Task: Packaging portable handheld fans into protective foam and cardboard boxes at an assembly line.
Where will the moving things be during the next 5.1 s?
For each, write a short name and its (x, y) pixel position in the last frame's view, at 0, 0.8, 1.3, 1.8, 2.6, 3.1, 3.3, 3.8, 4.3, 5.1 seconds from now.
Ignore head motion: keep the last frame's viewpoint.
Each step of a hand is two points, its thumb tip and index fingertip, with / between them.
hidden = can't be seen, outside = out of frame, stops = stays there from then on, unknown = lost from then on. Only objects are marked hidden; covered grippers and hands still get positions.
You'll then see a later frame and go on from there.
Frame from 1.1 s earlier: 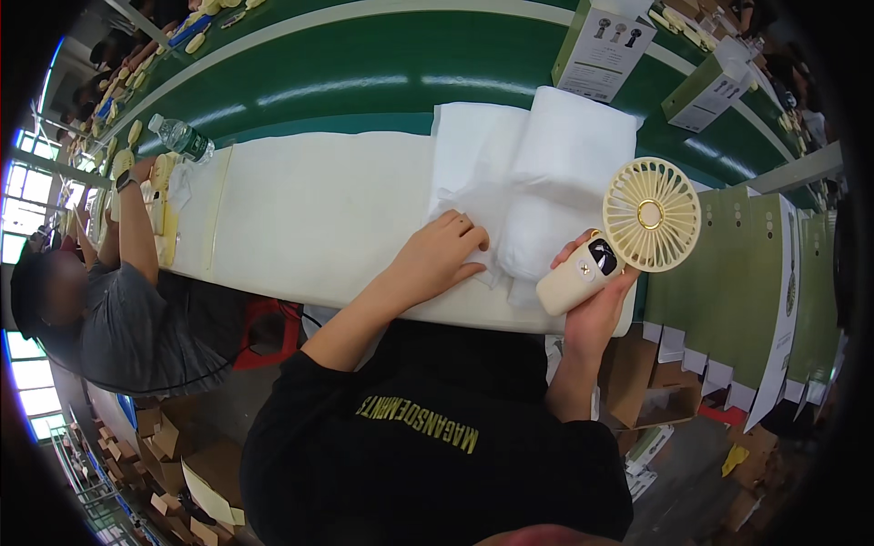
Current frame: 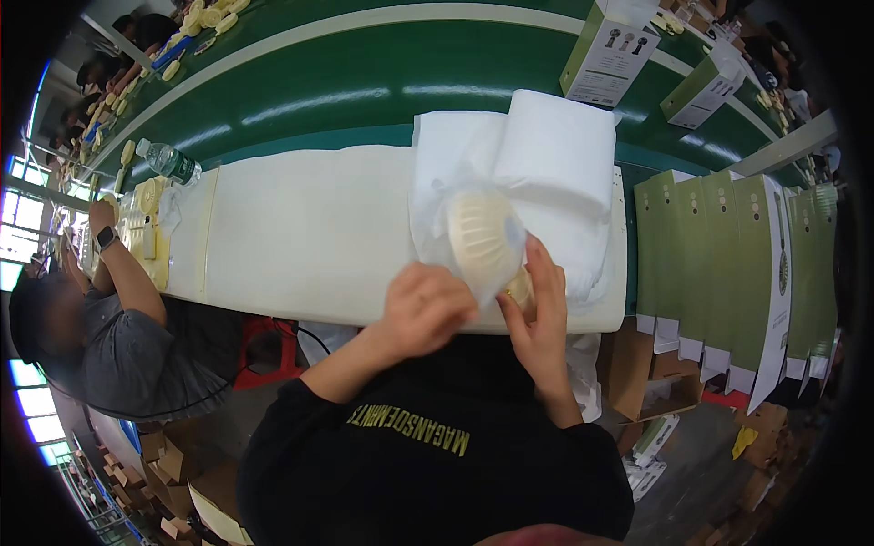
cream handheld fan: (492, 253) (647, 304) (686, 420) (798, 185) hidden hidden hidden hidden hidden hidden
white foam sleeve: (474, 239) (631, 329) (665, 417) (792, 167) hidden hidden hidden hidden hidden hidden
green and white fan box: (758, 280) (758, 280) (771, 297) (737, 124) (586, 44) stops
left hand: (467, 291)/(465, 284) (541, 389)/(560, 359) (736, 305)/(775, 321) (598, 143)/(633, 81) (488, 47)/(466, 20) (469, 262)/(465, 268) (468, 253)/(467, 241) (464, 251)/(459, 239) (465, 262)/(467, 250) (482, 275)/(478, 259)
right hand: (502, 297)/(522, 243) (584, 325)/(643, 360) (672, 446)/(737, 397) (777, 258)/(835, 274) (578, 266)/(595, 236) (593, 264)/(603, 237) (595, 267)/(605, 240) unknown

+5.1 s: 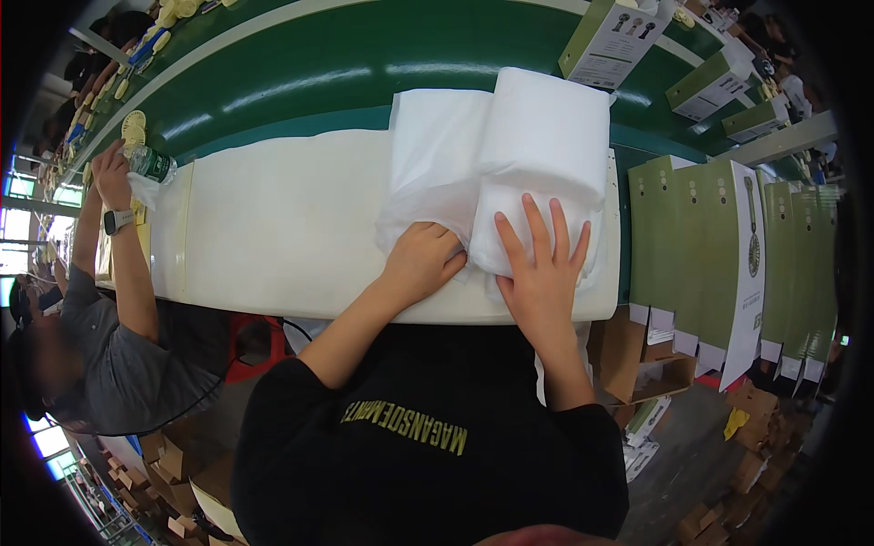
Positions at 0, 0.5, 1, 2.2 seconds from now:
left hand: (461, 259)/(456, 243) (480, 253)/(482, 226) (464, 276)/(463, 256) (498, 275)/(499, 219)
right hand: (505, 267)/(502, 225) (517, 250)/(519, 207) (572, 261)/(579, 236) (596, 265)/(605, 252)

